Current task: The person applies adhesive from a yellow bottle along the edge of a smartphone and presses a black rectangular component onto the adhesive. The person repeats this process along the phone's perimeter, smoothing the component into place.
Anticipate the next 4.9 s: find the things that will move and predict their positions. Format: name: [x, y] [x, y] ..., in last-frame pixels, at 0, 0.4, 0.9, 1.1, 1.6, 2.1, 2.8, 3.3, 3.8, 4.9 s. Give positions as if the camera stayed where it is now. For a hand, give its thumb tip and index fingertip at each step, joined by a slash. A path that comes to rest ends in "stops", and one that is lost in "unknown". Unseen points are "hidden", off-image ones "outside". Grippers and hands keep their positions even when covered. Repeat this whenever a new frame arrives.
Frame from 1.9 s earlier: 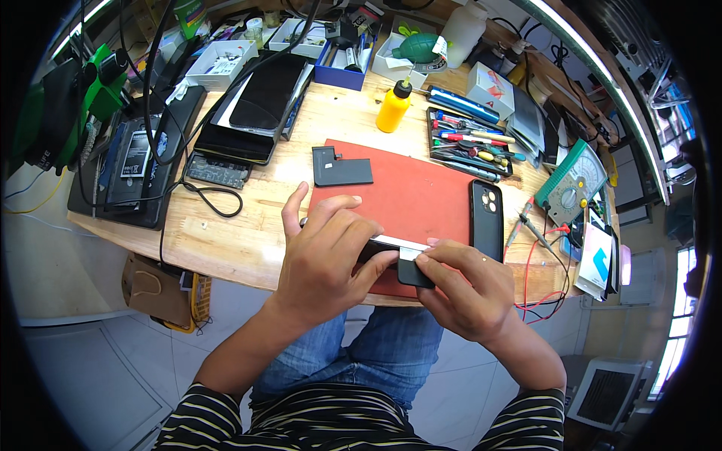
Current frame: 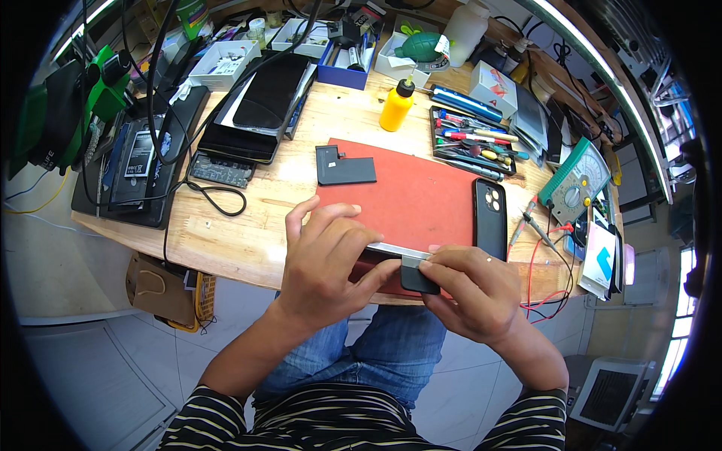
silver-edged smartphone: [388, 255] [373, 240] [365, 237] [364, 240] [357, 242] [359, 238] [374, 242] stops
black rectangular pry tool with metal tip: [419, 277] [400, 261] [352, 253] [351, 257] [355, 256] [358, 253] [365, 251] stops
yellow bottle with black needle cap: [396, 107] [396, 107] [396, 107] [396, 107] [396, 107] [396, 107] [402, 109] [448, 157] [432, 249] [438, 237]
left hand: [393, 263]/[374, 241] [374, 252]/[360, 222] [362, 241]/[363, 218] [364, 244]/[361, 223] [370, 241]/[322, 185] [361, 244]/[321, 172] [371, 245]/[314, 168] stops
right hand: [426, 291]/[428, 264] [408, 277]/[408, 247] [367, 268]/[360, 235] [366, 272]/[360, 240] [363, 269]/[360, 241] [360, 274]/[359, 237] [391, 111]/[405, 99] [449, 165]/[448, 114] [426, 268]/[428, 235] [438, 248]/[437, 218]

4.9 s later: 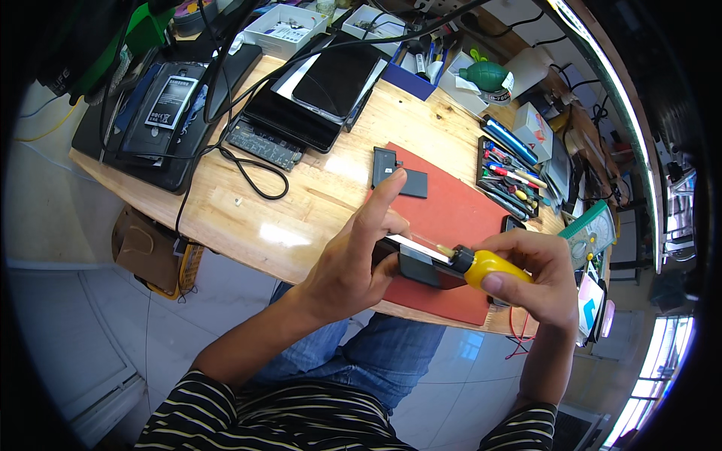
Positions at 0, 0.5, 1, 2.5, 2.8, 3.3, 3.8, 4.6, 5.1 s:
silver-edged smartphone: [426, 257] [426, 263] [419, 263] [390, 241] [390, 243] [390, 245] [397, 239] [413, 254] [436, 265]
black rectangular pry tool with metal tip: [420, 268] [409, 267] [397, 264] [400, 259] [407, 259] [408, 258] [402, 250] [450, 274] [445, 283]
yellow bottle with black needle cap: [492, 271] [498, 293] [501, 190] [453, 126] stops
left hand: [413, 258]/[391, 171] [412, 261]/[380, 172] [390, 247]/[399, 183] [396, 248]/[390, 221] [399, 246]/[393, 225] [398, 245]/[394, 224] [394, 256]/[391, 212] [393, 264]/[382, 220] [416, 270]/[435, 253]
right hand: [487, 280]/[480, 248] [482, 300]/[479, 276] [482, 190]/[485, 158] [413, 268]/[412, 249] [412, 267]/[415, 244] [415, 264]/[417, 243] [417, 262]/[414, 238] [460, 283]/[463, 260] [450, 296]/[460, 270]

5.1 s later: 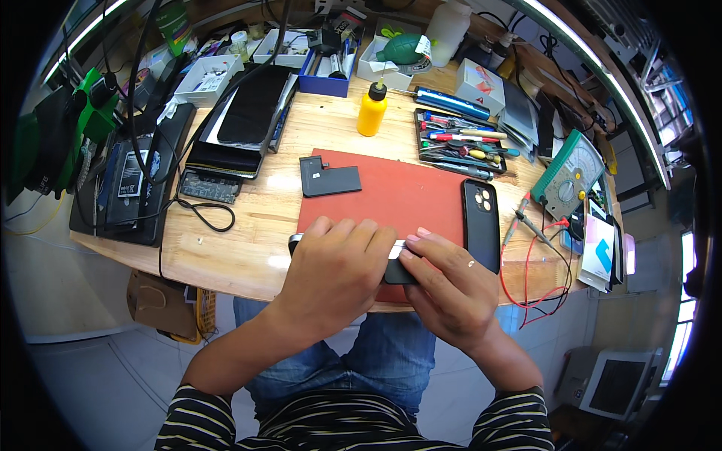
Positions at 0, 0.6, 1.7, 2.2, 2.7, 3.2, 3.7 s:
silver-edged smartphone: [386, 253] [382, 258] [403, 242] [383, 212] [385, 198] [385, 192] [386, 190]
black rectangular pry tool with metal tip: [398, 269] [395, 272] [463, 277] [412, 245] [414, 217] [416, 210] [417, 207]
left hand: [370, 263]/[382, 241] [374, 264]/[384, 246] [406, 260]/[396, 231] [398, 229]/[398, 194] [405, 207]/[408, 180] [412, 204]/[413, 176] [417, 198]/[414, 174]
right hand: [413, 280]/[406, 253] [411, 280]/[408, 256] [444, 272]/[463, 256] [428, 243]/[418, 222] [425, 225]/[415, 197] [426, 219]/[417, 188] [428, 216]/[418, 185]

